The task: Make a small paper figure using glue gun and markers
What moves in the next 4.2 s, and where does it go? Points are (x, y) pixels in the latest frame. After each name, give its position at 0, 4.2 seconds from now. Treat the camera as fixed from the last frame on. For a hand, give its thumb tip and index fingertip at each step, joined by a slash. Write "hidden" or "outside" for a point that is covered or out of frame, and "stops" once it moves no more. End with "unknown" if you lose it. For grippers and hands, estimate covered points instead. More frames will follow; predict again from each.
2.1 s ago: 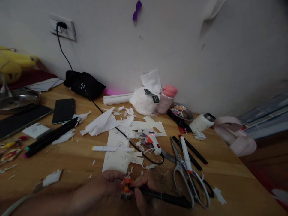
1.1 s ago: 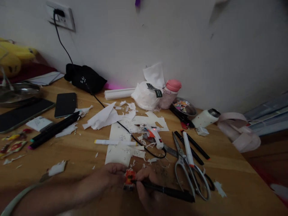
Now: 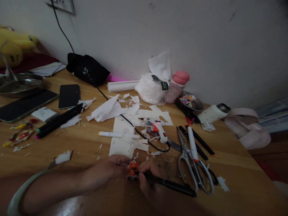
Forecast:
small orange paper figure: (133, 170) outside
thin black marker pen: (166, 183) (164, 177)
left hand: (134, 172)/(141, 168) (73, 115)/(78, 112)
right hand: (140, 174)/(142, 175) (148, 164)/(147, 160)

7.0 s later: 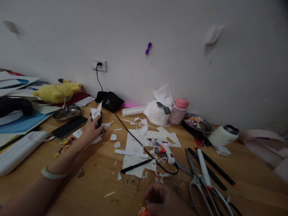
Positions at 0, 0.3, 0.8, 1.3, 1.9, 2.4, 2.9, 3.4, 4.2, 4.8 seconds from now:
small orange paper figure: (144, 212) (144, 205) (155, 182) (144, 181) (144, 181) (146, 179) (149, 180) (142, 189) stops
white and orange hot glue gun: (167, 151) (167, 151) (167, 151) (167, 151) (167, 151) (167, 151) (167, 151) (167, 151) (172, 148) (160, 155)
large torn white tissue sheet: (96, 112) (96, 118) stops
small white paper piece: (113, 137) (114, 139) (135, 159) (139, 177) (140, 176) (141, 176) (142, 171) (139, 164) (136, 160) (136, 158)
left hand: (104, 125)/(102, 117) (114, 142)/(118, 138) (135, 152)/(139, 158) (143, 167)/(147, 177) (146, 182)/(147, 186) (141, 172)/(145, 173) (140, 167)/(140, 169) (137, 162)/(138, 161) (136, 157)/(134, 161) (135, 156)/(133, 160)
right hand: (149, 209)/(146, 200) (147, 194)/(148, 191) (160, 175)/(161, 176) (150, 175)/(152, 177) (149, 177)/(150, 178) (151, 173)/(153, 175) (153, 174)/(154, 174) (172, 153)/(173, 154) (168, 157)/(172, 152) (162, 165)/(165, 162)

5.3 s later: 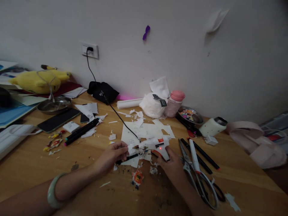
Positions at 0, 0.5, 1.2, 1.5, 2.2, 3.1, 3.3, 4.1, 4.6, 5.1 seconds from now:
small orange paper figure: (138, 178) (138, 178) (138, 178) (138, 178) (138, 177) (136, 183) (136, 184) (140, 166) stops
white and orange hot glue gun: (156, 146) (158, 144) (169, 140) (165, 144) stops
small white paper piece: (131, 149) (131, 147) (130, 145) (131, 144) (130, 145) (130, 145) (131, 146) (136, 158) (137, 158) (138, 159)
left hand: (130, 148)/(128, 151) (131, 147)/(128, 152) (129, 146)/(127, 148) (129, 145)/(127, 148) (129, 146)/(127, 148) (129, 146)/(127, 149) (129, 147)/(127, 149) (133, 156)/(131, 159) (134, 158)/(132, 160) (136, 161)/(134, 163)
right hand: (160, 156)/(160, 153) (155, 154)/(161, 149) (164, 146)/(165, 144) (166, 146)/(167, 144) (139, 189)/(139, 171) (142, 185)/(141, 178) (142, 184)/(141, 179) (145, 167)/(149, 162) (143, 168)/(149, 162) (145, 163)/(148, 160)

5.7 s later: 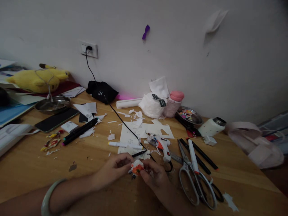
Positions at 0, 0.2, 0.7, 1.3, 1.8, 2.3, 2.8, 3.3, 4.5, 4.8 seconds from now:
small orange paper figure: (136, 170) (137, 171) (136, 173) (135, 177) (137, 169) (138, 167) (137, 168) (138, 165) (136, 171) (136, 172)
small white paper piece: (137, 164) (138, 165) (136, 170) (135, 173) hidden hidden hidden hidden hidden hidden
left hand: (134, 165)/(133, 167) (134, 170)/(135, 167) (135, 174)/(135, 170) (136, 179)/(135, 177) (136, 167)/(136, 169) (136, 166)/(134, 167) (136, 167)/(136, 170) (135, 162)/(134, 167) (136, 164)/(132, 168) (135, 162)/(131, 168)
right hand: (141, 171)/(138, 170) (140, 172)/(140, 172) (138, 177)/(139, 172) (137, 179)/(137, 176) (138, 173)/(137, 171) (140, 167)/(137, 168) (141, 166)/(138, 170) (141, 164)/(139, 167) (141, 166)/(138, 169) (140, 166)/(139, 169)

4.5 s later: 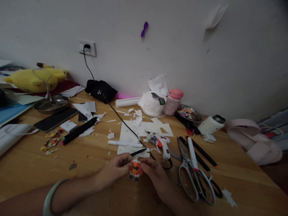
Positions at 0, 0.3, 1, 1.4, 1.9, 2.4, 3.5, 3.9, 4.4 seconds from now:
small orange paper figure: (136, 169) (135, 169) (136, 171) (136, 176) (137, 169) (135, 168) (135, 171) (136, 172) (137, 167)
left hand: (136, 162)/(132, 166) (135, 160)/(131, 166) (136, 164)/(132, 167) (136, 169)/(133, 171) (131, 171)/(134, 167) (131, 167)/(132, 168) (131, 168)/(134, 167) (134, 167)/(133, 169) (134, 162)/(134, 164)
right hand: (140, 164)/(138, 167) (140, 163)/(139, 167) (140, 165)/(139, 169) (139, 169)/(140, 174) (143, 164)/(140, 166) (140, 167)/(138, 168) (140, 170)/(139, 172) (141, 170)/(140, 175) (141, 164)/(139, 168)

